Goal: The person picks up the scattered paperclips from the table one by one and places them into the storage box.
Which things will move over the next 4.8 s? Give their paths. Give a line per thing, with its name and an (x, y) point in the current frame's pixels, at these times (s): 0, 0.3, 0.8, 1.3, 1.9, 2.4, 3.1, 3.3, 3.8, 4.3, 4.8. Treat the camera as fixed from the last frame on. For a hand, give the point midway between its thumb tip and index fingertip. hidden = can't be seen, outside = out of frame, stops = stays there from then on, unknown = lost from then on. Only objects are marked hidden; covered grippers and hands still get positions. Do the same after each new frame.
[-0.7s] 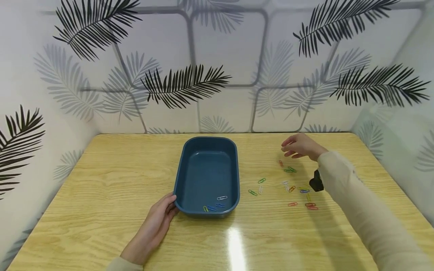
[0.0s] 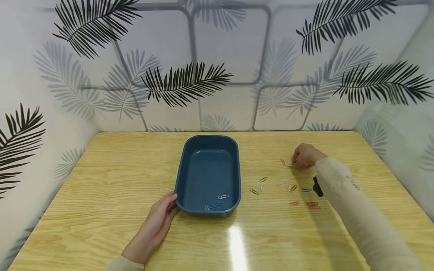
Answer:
green paperclip: (295, 166) (295, 165) (289, 158) (265, 157) (255, 166) (248, 174) (224, 173) (219, 170) (214, 174) (206, 192) (206, 192)
right hand: (289, 163) (289, 162) (285, 156) (263, 154) (254, 162) (246, 170) (225, 167) (219, 164) (213, 166) (216, 168) (221, 168)

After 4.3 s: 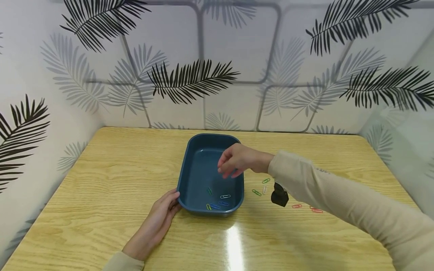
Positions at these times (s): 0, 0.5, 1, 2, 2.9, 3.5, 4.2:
right hand: (221, 167) (225, 168) (240, 154) (284, 153) (282, 162) (278, 156) (279, 156)

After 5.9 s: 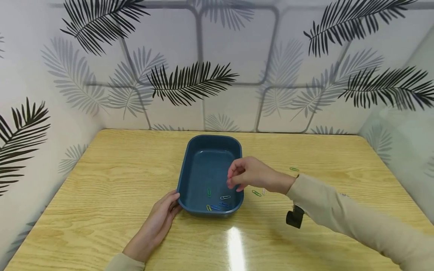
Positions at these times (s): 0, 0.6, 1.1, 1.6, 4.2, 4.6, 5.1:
pink paperclip: (229, 183) (216, 181) (207, 199) stops
green paperclip: (294, 169) hidden hidden hidden hidden (277, 172) (256, 177)
right hand: (230, 178) (218, 177) (219, 172) (226, 166) unknown

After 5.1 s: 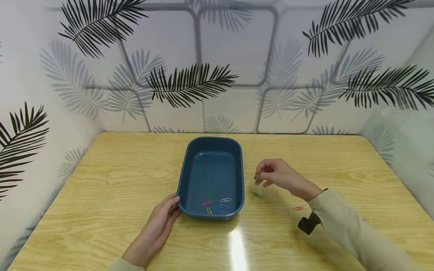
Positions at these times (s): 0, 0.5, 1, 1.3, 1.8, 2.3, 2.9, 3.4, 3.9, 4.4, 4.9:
green paperclip: (256, 178) (237, 183) (224, 180) (224, 180) (224, 181) (221, 209) stops
right hand: (255, 173) (238, 176) (223, 175) (222, 174) (223, 176) (231, 173) (272, 153) (284, 157) (296, 164) (305, 178) (305, 180)

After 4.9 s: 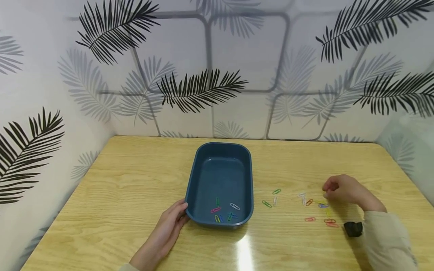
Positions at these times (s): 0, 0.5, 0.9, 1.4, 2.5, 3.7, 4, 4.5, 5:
yellow paperclip: (325, 195) (324, 190) (320, 184) (307, 184) (250, 198) (237, 193) (238, 194) (236, 208) (236, 208)
right hand: (317, 188) (316, 185) (313, 180) (300, 179) (249, 190) (236, 187) (237, 187) (241, 184) (257, 164)

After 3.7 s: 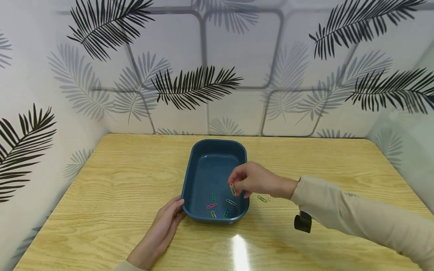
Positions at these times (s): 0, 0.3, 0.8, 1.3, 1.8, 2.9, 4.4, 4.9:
yellow paperclip: (233, 189) (234, 190) (232, 204) stops
yellow paperclip: (315, 196) (315, 196) (315, 196) (315, 196) (315, 196) (315, 196) (312, 190) (298, 182)
right hand: (232, 183) (233, 183) (237, 180) (252, 161) (279, 166) (306, 186) (305, 185) (291, 175)

